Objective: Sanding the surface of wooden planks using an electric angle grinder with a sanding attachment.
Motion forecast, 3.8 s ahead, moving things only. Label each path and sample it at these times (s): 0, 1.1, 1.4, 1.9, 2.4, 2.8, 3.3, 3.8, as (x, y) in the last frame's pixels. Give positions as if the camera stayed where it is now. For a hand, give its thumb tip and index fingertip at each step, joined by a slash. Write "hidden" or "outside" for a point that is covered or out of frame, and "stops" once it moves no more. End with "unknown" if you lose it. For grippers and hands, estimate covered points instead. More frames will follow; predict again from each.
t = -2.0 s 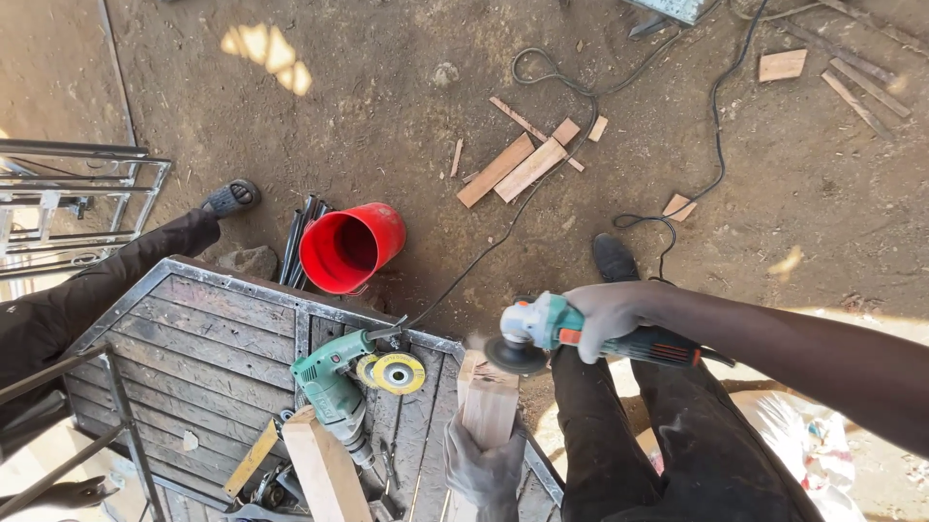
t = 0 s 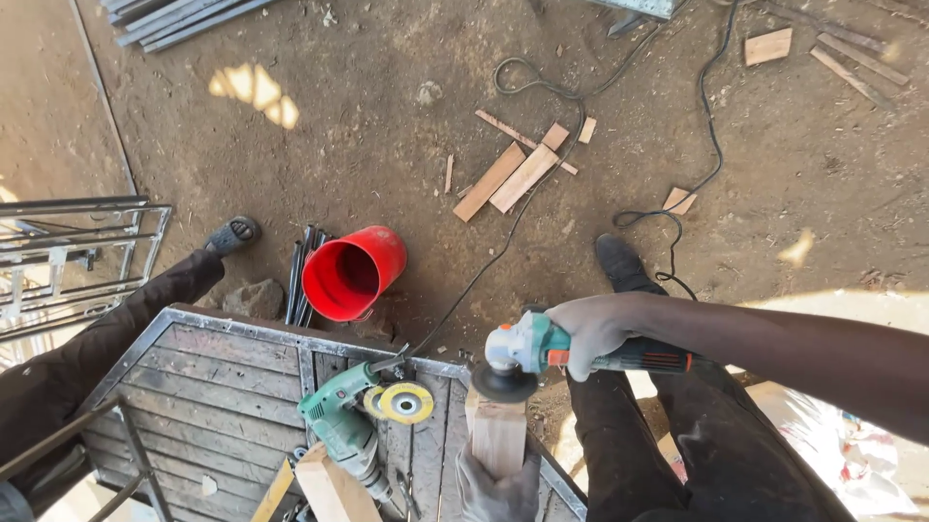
teal angle grinder with sanding disc: (578, 348) (601, 375) (627, 348) (603, 366) (588, 350) (578, 353) (598, 362) (675, 347)
right hand: (581, 373)/(556, 358) (619, 399)/(580, 383) (628, 373)/(596, 360) (618, 397)/(579, 380) (595, 377)/(567, 358) (585, 384)/(558, 370) (609, 395)/(574, 375) (667, 376)/(657, 356)

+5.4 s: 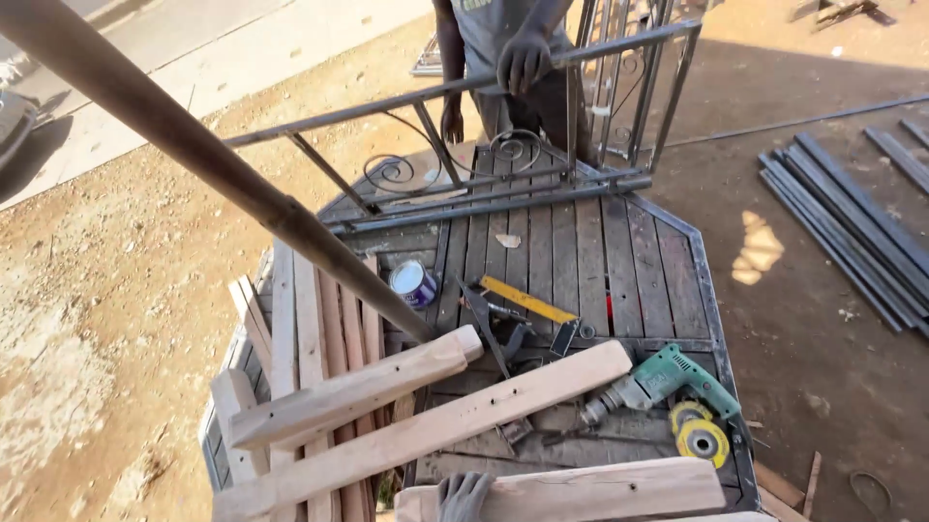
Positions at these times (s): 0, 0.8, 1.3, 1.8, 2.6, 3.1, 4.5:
wooden plank with notched end: (559, 493) (366, 365) (358, 339) stops
left hand: (496, 506)/(491, 473) (328, 400)/(314, 363) outside/(464, 486) outside outside outside outside

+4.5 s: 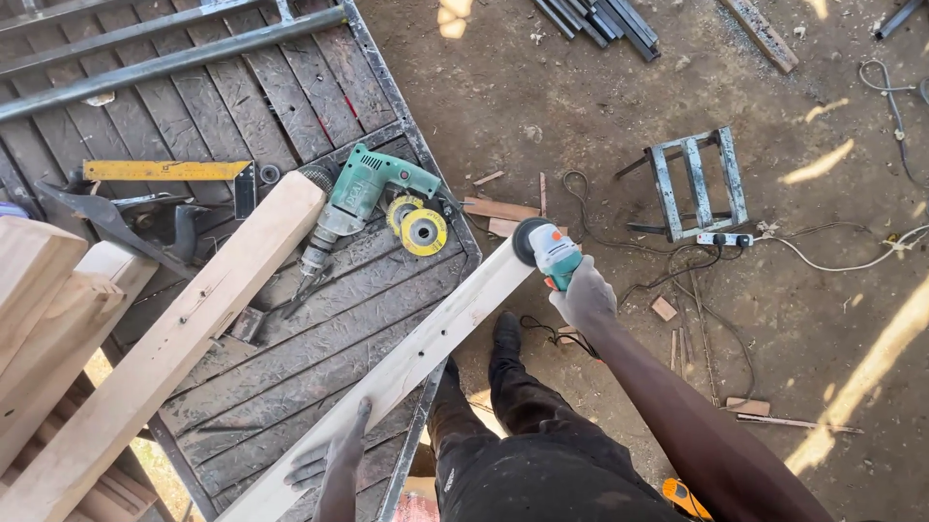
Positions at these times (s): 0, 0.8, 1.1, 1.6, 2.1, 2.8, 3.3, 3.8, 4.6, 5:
teal angle grinder with sanding disc: (563, 265) (513, 321) (571, 265) (460, 362) (392, 431) (403, 433) (371, 449) (438, 411) outside outside
pale wooden plank with two holes: (385, 384) (377, 387) (383, 389) (374, 399) (352, 431) (310, 476) (317, 462) (329, 452) (306, 479) (306, 479)
left hand: (375, 408)/(356, 422) (366, 436)/(357, 447) (361, 400)/(359, 413) (346, 409)/(298, 462) outside/(259, 521) outside outside outside outside outside
right hand: (558, 294)/(577, 275) (521, 350)/(533, 322) (555, 297)/(586, 277) (478, 390)/(482, 361) (403, 461)/(409, 435) (401, 466)/(422, 442) (374, 477)/(390, 457) (426, 441)/(457, 406) outside outside

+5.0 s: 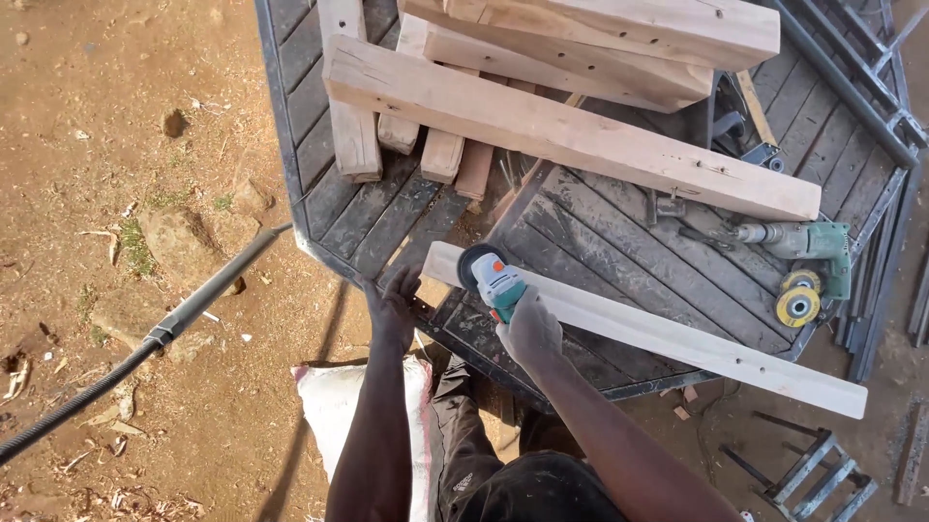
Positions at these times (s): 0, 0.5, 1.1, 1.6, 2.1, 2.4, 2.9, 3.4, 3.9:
teal angle grinder with sanding disc: (505, 293) (490, 284) (708, 381) (571, 320) (695, 368) (685, 366) (675, 366) (793, 442) (759, 488)
pale wooden plank with two holes: (646, 331) (646, 331) (652, 333) (665, 330) (660, 328) (663, 331) (654, 333) (673, 337) (626, 349)
left hand: (357, 277)/(409, 264) (365, 267)/(411, 264) (475, 280)/(425, 255) (448, 260)/(429, 257) (446, 258)/(430, 262) (444, 258)/(431, 263) (433, 255)/(410, 269) (557, 322)/(562, 256) (555, 354)/(568, 312)
right hand: (504, 325)/(523, 304) (493, 315)/(509, 294) (678, 381)/(723, 390) (565, 354)/(589, 337) (667, 381)/(697, 386) (657, 374)/(689, 383) (654, 382)/(683, 384) (758, 441)/(791, 456) (731, 483)/(759, 496)

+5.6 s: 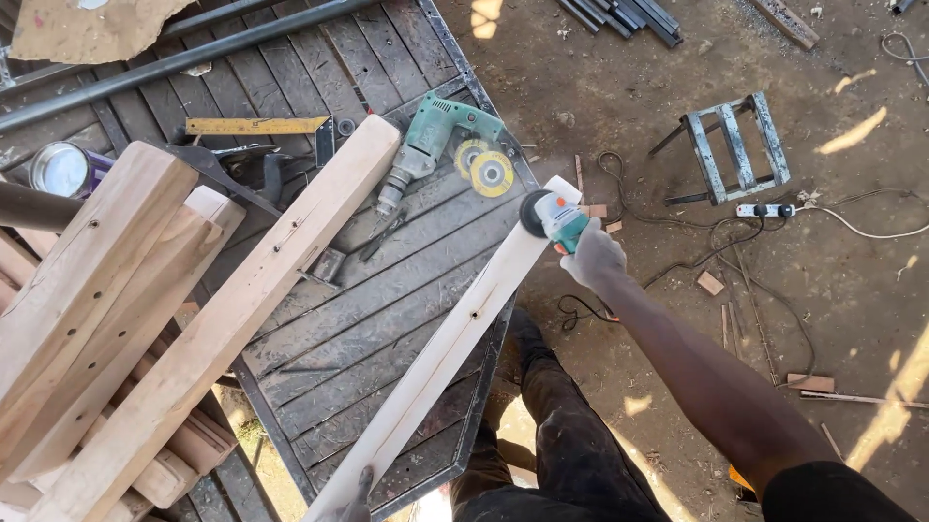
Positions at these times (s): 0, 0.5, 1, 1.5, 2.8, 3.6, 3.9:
teal angle grinder with sanding disc: (570, 232) (574, 253) (574, 237) (510, 345) outside outside outside
pale wooden plank with two holes: hidden hidden hidden (405, 415) (358, 484) stops
right hand: (569, 258)/(587, 235) (576, 281)/(590, 258) (572, 267)/(591, 241) (508, 365)/(524, 343) outside outside outside

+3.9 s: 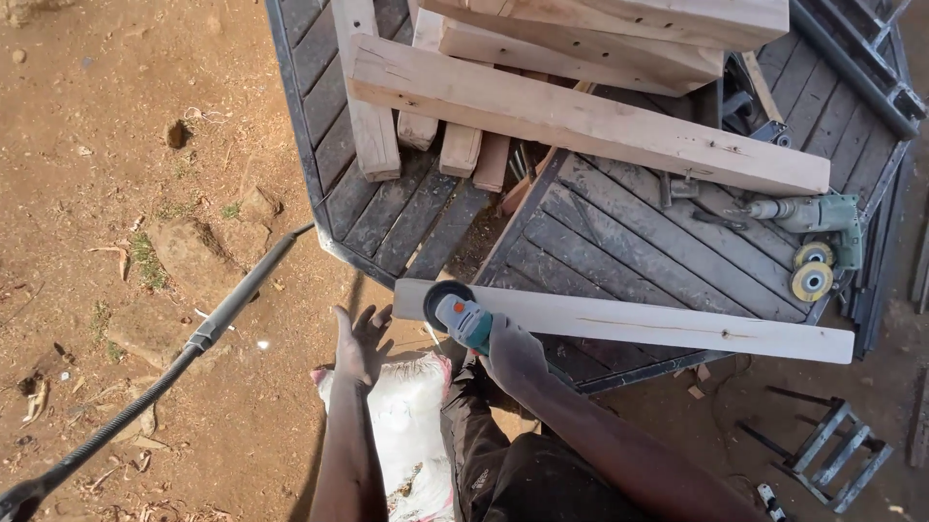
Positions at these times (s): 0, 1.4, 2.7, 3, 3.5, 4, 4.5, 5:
teal angle grinder with sanding disc: (473, 328) (762, 405) (572, 363) (523, 377) (444, 342) (502, 344) (571, 337) (657, 343)
pale wooden plank with two holes: (624, 322) (703, 314) (671, 311) (657, 314) (656, 313) (656, 313) (694, 314) (690, 308)
left hand: (335, 306)/(373, 304) (422, 310)/(416, 323) (410, 314)/(396, 317) (353, 325)/(382, 322) (298, 413)/(345, 388) (330, 376)/(367, 369) (458, 327)/(440, 301) (498, 314)/(498, 296)
right hand: (489, 355)/(497, 328) (735, 411)/(763, 419) (574, 395)/(589, 367) (531, 407)/(541, 372) (458, 371)/(465, 343) (504, 372)/(522, 347) (571, 368)/(590, 345) (639, 364)/(670, 354)

